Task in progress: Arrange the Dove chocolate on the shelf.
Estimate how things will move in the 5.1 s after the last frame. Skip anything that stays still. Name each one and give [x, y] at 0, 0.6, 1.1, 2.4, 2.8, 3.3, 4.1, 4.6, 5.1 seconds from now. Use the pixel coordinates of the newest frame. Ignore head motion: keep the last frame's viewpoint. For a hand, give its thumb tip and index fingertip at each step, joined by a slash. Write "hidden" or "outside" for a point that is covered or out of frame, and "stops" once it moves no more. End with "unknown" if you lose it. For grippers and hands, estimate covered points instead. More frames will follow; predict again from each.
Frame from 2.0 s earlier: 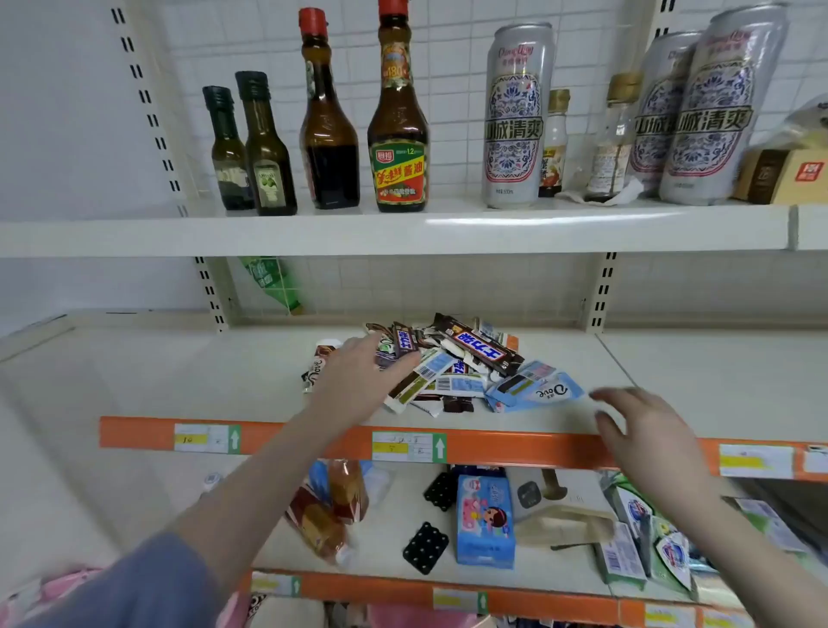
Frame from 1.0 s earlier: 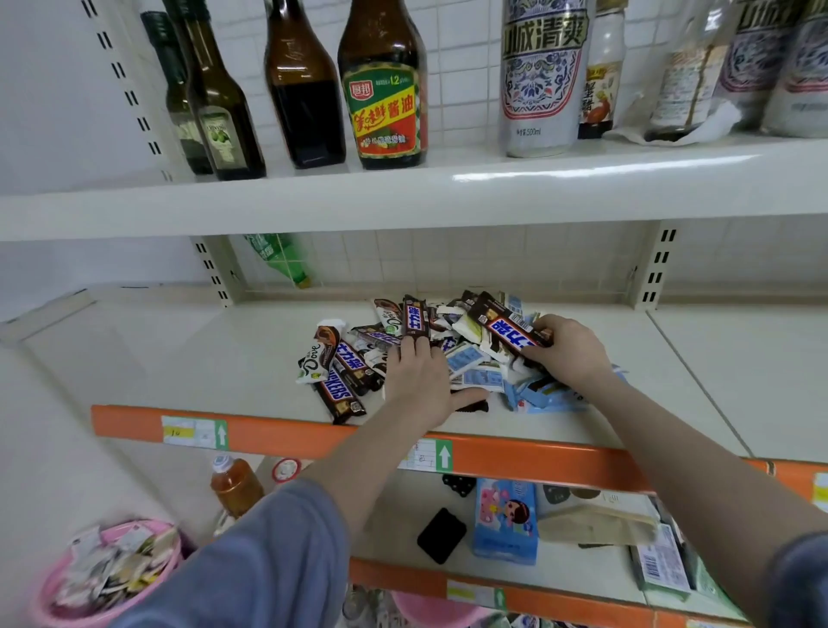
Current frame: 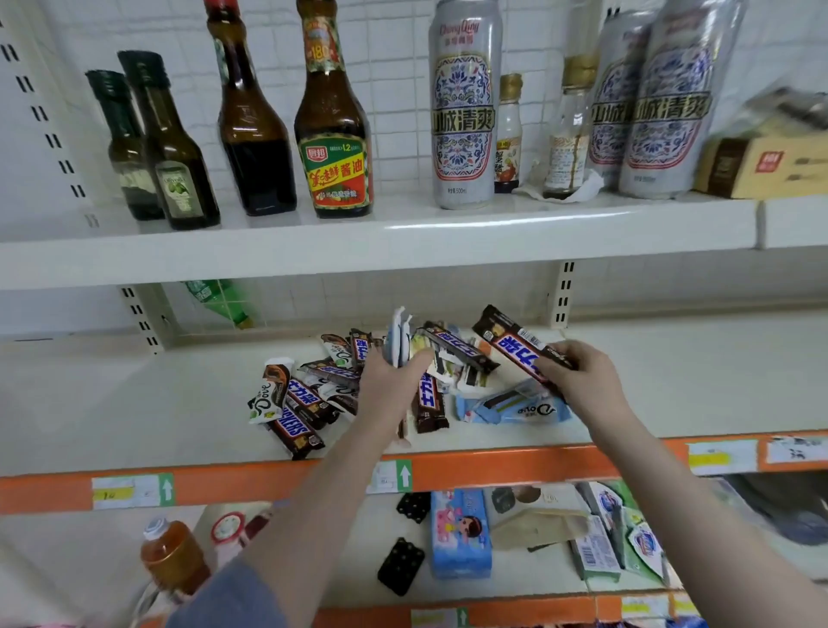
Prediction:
brown Snickers bar: [524, 352] [751, 409] [818, 352] [729, 370] [685, 338] [626, 322] [615, 325] [628, 323] [628, 323]
white and blue Dove bar: [401, 339] [585, 421] [711, 357] [648, 353] [624, 355] [622, 357] [622, 355] [678, 354] outside
white and blue Dove bar: [393, 341] [571, 422] [689, 361] [631, 358] [609, 360] [606, 363] [605, 363] [657, 365] [771, 356]
left hand: [431, 352]/[414, 351] [606, 401]/[598, 391] [711, 351]/[708, 342] [654, 337]/[648, 336] [625, 336]/[625, 339] [613, 335]/[617, 339] [583, 324]/[612, 332] [639, 324]/[672, 329] [802, 342]/[790, 346]
right hand: [538, 361]/[536, 357] [745, 420]/[737, 417] [802, 359]/[797, 348] [716, 375]/[702, 353] [685, 348]/[672, 336] [629, 327]/[620, 321] [624, 326]/[612, 315] [737, 353]/[712, 340] [815, 334]/[809, 330]

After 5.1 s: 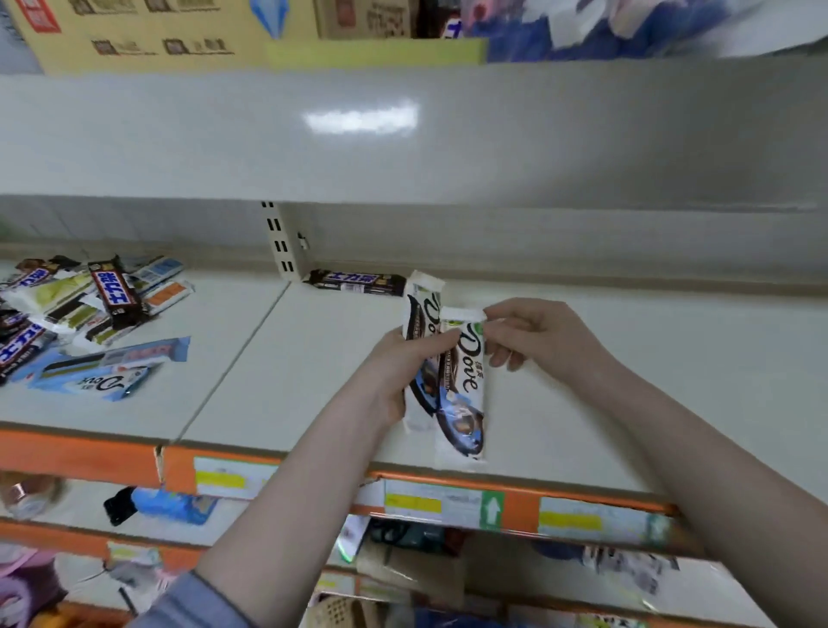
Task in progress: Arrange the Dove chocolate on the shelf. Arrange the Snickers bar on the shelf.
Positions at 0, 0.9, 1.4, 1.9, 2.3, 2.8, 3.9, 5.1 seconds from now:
white and blue Dove bar: [462, 386] [465, 327] [465, 289] [461, 290] [471, 287] stops
white and blue Dove bar: [422, 350] [377, 358] [372, 363] [377, 365] [387, 372] [402, 330] [474, 301] [478, 301]
left hand: [461, 336]/[465, 338] [406, 339]/[406, 343] [394, 345]/[393, 348] [396, 355]/[408, 344] [411, 383]/[434, 369] [417, 312]/[422, 292] [418, 359]/[397, 330] [327, 379]/[299, 375]
right hand: [481, 328]/[475, 321] [489, 354]/[476, 318] [480, 296]/[474, 280] [474, 294]/[474, 286] [436, 297]/[428, 288] [441, 339]/[435, 318] [503, 315]/[493, 292] [428, 351]/[427, 325]

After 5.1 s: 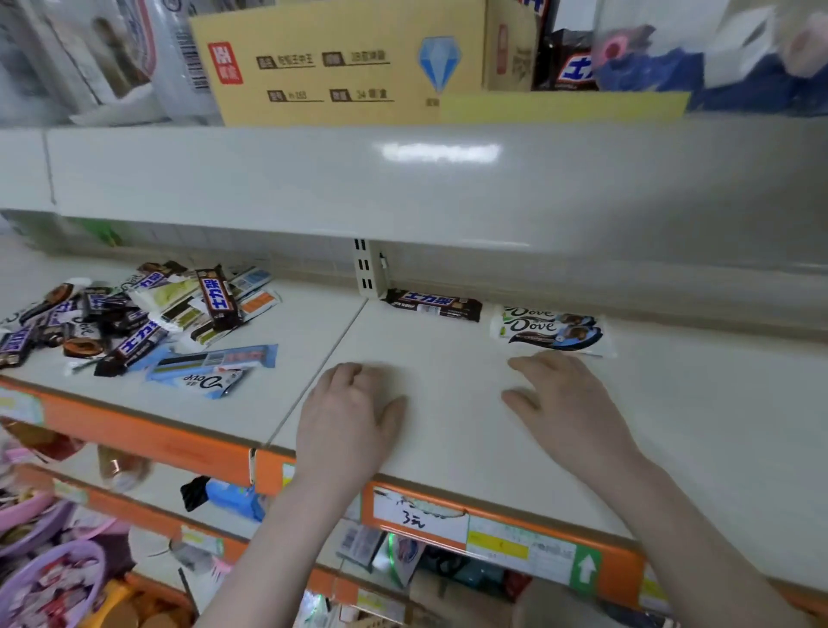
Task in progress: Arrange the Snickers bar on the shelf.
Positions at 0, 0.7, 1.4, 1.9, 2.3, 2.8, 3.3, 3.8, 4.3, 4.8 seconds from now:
brown Snickers bar: [217, 298] [217, 298] [217, 298] [221, 295] [251, 309] [285, 333] [381, 360] [405, 385] [404, 357] [414, 307]
light blue and pink Dove bar: [213, 360] [213, 360] [208, 352] [188, 335] [178, 327] [165, 320] [273, 357] [306, 369] stops
light blue and pink Dove bar: [201, 381] [201, 381] [192, 369] [173, 353] [141, 350] [135, 353] [268, 370] [304, 380] stops
left hand: [405, 401]/[375, 392] [169, 387]/[177, 344] [180, 375]/[192, 348] [166, 359]/[165, 334] [167, 345]/[149, 333] [174, 317]/[154, 331] [283, 329]/[286, 331] [327, 336]/[327, 340] [323, 332]/[324, 336] [320, 333]/[324, 336]
right hand: [507, 382]/[506, 355] [237, 377]/[254, 354] [260, 316]/[273, 304] [193, 289]/[228, 271] [235, 313]/[243, 303] [270, 339]/[318, 283] [392, 365]/[401, 323] [421, 386]/[424, 370] [410, 373]/[425, 355] [414, 314]/[433, 297]

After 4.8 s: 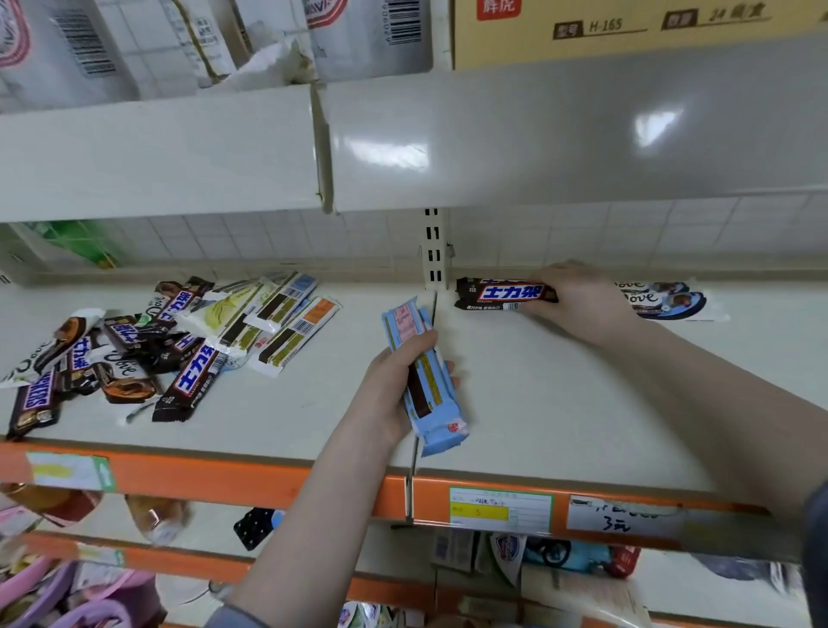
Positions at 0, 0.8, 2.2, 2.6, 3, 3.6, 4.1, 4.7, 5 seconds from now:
light blue and pink Dove bar: [424, 375] [426, 374] [625, 388] outside outside outside outside outside outside
light blue and pink Dove bar: [430, 385] [431, 386] [570, 403] [790, 395] [806, 378] [794, 391] [799, 385] [780, 385] [771, 391]
left hand: [441, 335]/[440, 338] [444, 336]/[443, 339] [639, 366]/[633, 360] outside/[827, 349] outside outside/[827, 348] outside/[817, 338] outside/[805, 338] outside/[784, 347]
right hand: [516, 302]/[527, 282] [514, 303]/[523, 285] [643, 325]/[627, 317] outside outside outside outside outside outside

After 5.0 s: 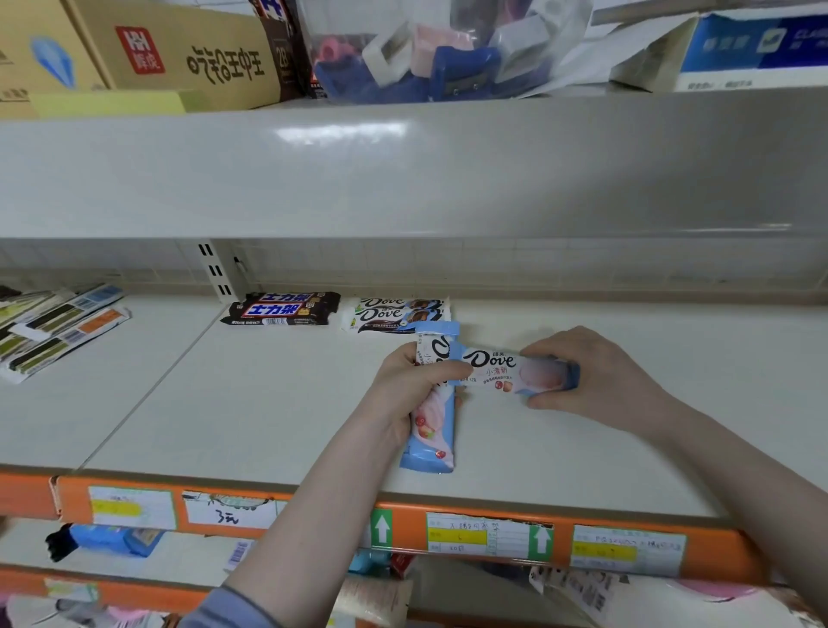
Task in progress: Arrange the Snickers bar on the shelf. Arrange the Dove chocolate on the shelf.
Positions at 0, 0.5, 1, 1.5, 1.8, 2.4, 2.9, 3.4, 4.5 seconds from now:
light blue and pink Dove bar: [515, 370] [518, 308] [504, 309] [508, 309] stops
light blue and pink Dove bar: [433, 398] [427, 389] [427, 389] [428, 390] [431, 370] [501, 370] [519, 346] [517, 322] [525, 323]
left hand: [471, 372]/[460, 358] [430, 355]/[439, 354] [433, 358]/[443, 354] [433, 356]/[443, 351] [422, 334]/[424, 330] [479, 362]/[463, 343] [469, 362]/[452, 332] [482, 392]/[454, 392] [274, 405]/[249, 373]
right hand: [526, 402]/[518, 355] [530, 326]/[530, 293] [518, 319]/[512, 295] [524, 316]/[520, 296] [522, 300]/[521, 299] [535, 363]/[530, 348] [544, 361]/[537, 335] [534, 331]/[538, 320] [353, 398]/[368, 376]

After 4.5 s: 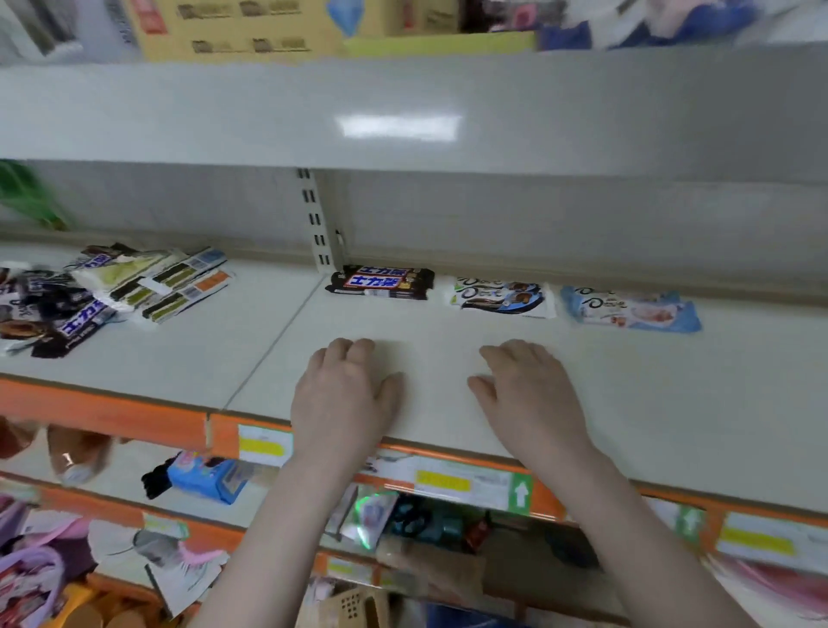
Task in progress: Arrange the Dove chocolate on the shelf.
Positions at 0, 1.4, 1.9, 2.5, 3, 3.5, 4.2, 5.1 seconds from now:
white and orange Dove bar: [185, 297] [185, 297] [187, 299] [191, 298] [231, 321] [263, 351] [537, 359] [809, 358]
white and yellow-green Dove bars: [120, 272] [135, 258] [107, 265] [70, 286] [96, 321] [122, 364] [438, 349] [661, 364]
left hand: [398, 368]/[369, 337] [164, 292]/[132, 259] [122, 292]/[108, 283] [84, 300]/[113, 282] [118, 323]/[148, 310] [149, 349]/[175, 343] [479, 351]/[467, 335] [701, 360]/[679, 346]
right hand: [474, 369]/[481, 349] [202, 297]/[206, 315] [171, 297]/[190, 298] [179, 300]/[170, 283] [216, 301]/[209, 301] [245, 392]/[257, 326] [550, 401]/[547, 331] outside

